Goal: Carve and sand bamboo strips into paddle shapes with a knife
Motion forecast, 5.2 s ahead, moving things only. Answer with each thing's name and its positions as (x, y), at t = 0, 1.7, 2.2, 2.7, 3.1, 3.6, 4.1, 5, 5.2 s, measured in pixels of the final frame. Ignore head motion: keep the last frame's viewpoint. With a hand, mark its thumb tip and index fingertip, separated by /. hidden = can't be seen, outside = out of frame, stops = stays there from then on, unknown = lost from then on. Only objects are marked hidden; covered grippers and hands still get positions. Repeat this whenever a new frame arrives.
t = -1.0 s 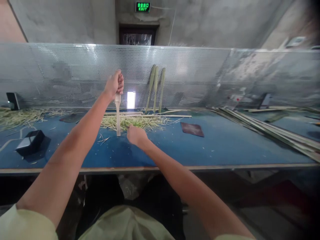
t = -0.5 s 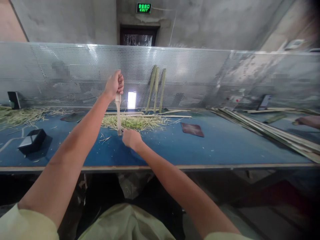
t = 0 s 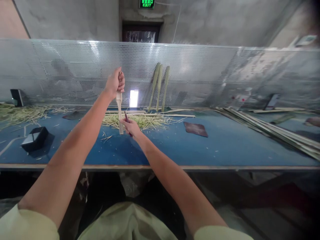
carved bamboo paddle: (119, 105) hidden hidden hidden (84, 132) (97, 136) (110, 127) (133, 121) (128, 122)
slim dark red knife: (126, 120) (133, 118) (107, 146) (126, 122) (165, 135) (171, 136) stops
green-backed sandpaper sheet: (195, 129) (195, 129) (195, 129) (195, 129) (195, 129) (195, 129) (195, 129) (194, 129) (200, 123)
right hand: (119, 119)/(121, 121) (130, 121)/(130, 119) (106, 141)/(104, 142) (126, 123)/(125, 124) (163, 131)/(164, 133) (112, 139)/(107, 129) (125, 129)/(123, 129) (197, 121)/(201, 120) (202, 117)/(203, 118)

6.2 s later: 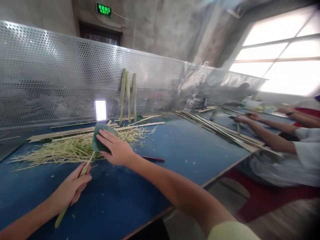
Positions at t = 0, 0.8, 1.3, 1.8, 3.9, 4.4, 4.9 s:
carved bamboo paddle: (90, 162) (89, 164) (80, 175) (88, 166) (85, 162) stops
green-backed sandpaper sheet: (105, 139) (102, 143) (92, 158) (95, 144) (95, 135) (97, 134) (95, 140)
left hand: (92, 173)/(92, 166) (93, 174)/(92, 168) (92, 177)/(83, 181) (94, 177)/(92, 167) (87, 176)/(85, 171) stops
right hand: (97, 156)/(92, 141) (98, 161)/(91, 144) (97, 165)/(85, 156) (93, 159)/(87, 148) (90, 153)/(82, 144) (94, 153)/(84, 143) (93, 154)/(83, 144)

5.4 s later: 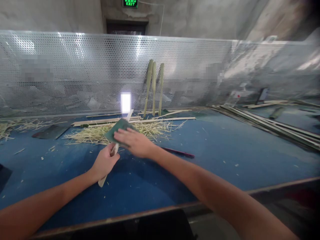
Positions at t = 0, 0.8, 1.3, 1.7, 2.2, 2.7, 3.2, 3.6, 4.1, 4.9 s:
green-backed sandpaper sheet: (122, 133) (127, 124) (123, 130) (128, 123) (129, 122) (128, 123) (127, 126) (127, 130) (132, 122) (130, 124)
left hand: (117, 154)/(118, 153) (125, 150)/(121, 148) stops
right hand: (121, 144)/(112, 135) (125, 138)/(118, 130) (123, 142)/(114, 134) (126, 136)/(119, 126) (127, 136)/(119, 127) (126, 138)/(118, 129) (125, 139)/(116, 132) (126, 138)/(117, 129) (129, 134)/(121, 123) (126, 137)/(119, 127)

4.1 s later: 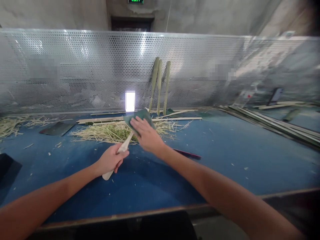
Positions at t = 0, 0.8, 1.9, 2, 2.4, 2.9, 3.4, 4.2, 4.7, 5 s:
green-backed sandpaper sheet: (138, 122) (136, 123) (127, 138) (131, 129) (127, 139) (128, 132) stops
left hand: (130, 151)/(127, 153) (129, 150)/(126, 153) (128, 152)/(123, 154) (127, 151)/(123, 152) (128, 151)/(124, 153) (128, 151)/(124, 152) (126, 157)/(124, 155) stops
right hand: (134, 134)/(127, 122) (132, 136)/(125, 126) (133, 145)/(118, 137) (135, 142)/(120, 133) (134, 144)/(118, 137) (130, 143)/(119, 134) (131, 143)/(121, 133) (127, 150)/(119, 132) (142, 123)/(127, 131) (148, 120)/(128, 124)

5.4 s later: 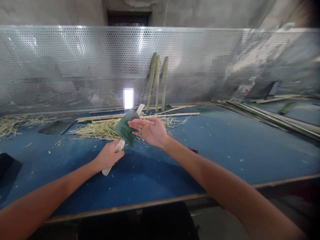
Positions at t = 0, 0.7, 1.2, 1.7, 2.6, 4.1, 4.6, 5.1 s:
green-backed sandpaper sheet: (127, 127) (127, 127) (127, 127) (130, 130) (131, 122) (132, 123) (127, 130) (123, 132)
left hand: (122, 152)/(121, 151) (123, 152)/(121, 151) (123, 153)/(121, 151) (121, 154)/(122, 152) (124, 155)/(124, 150) (128, 147)/(126, 152) (126, 152)/(124, 149) (123, 148)/(123, 149)
right hand: (146, 118)/(127, 120) (146, 117)/(127, 120) (146, 115)/(126, 124) (131, 143)/(119, 132) (129, 134)/(121, 129) (127, 137)/(120, 130) (126, 140)/(118, 132) (125, 141)/(115, 132)

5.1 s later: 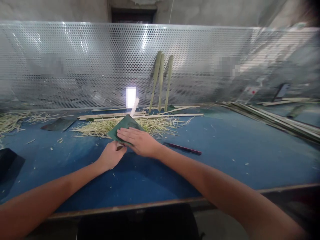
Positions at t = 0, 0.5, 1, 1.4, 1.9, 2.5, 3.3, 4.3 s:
carved bamboo paddle: (122, 139) (120, 136) (121, 131) (122, 134) (122, 134) (122, 135) (121, 137) (126, 134)
green-backed sandpaper sheet: (126, 131) (124, 125) (123, 130) (132, 117) (128, 118) (130, 119) (127, 124) (137, 116)
right hand: (127, 140)/(117, 131) (122, 136)/(111, 128) (122, 137)/(111, 130) (124, 131)/(116, 122) (123, 133)/(114, 126) (124, 133)/(115, 124) (126, 135)/(115, 125) (129, 128)/(122, 122)

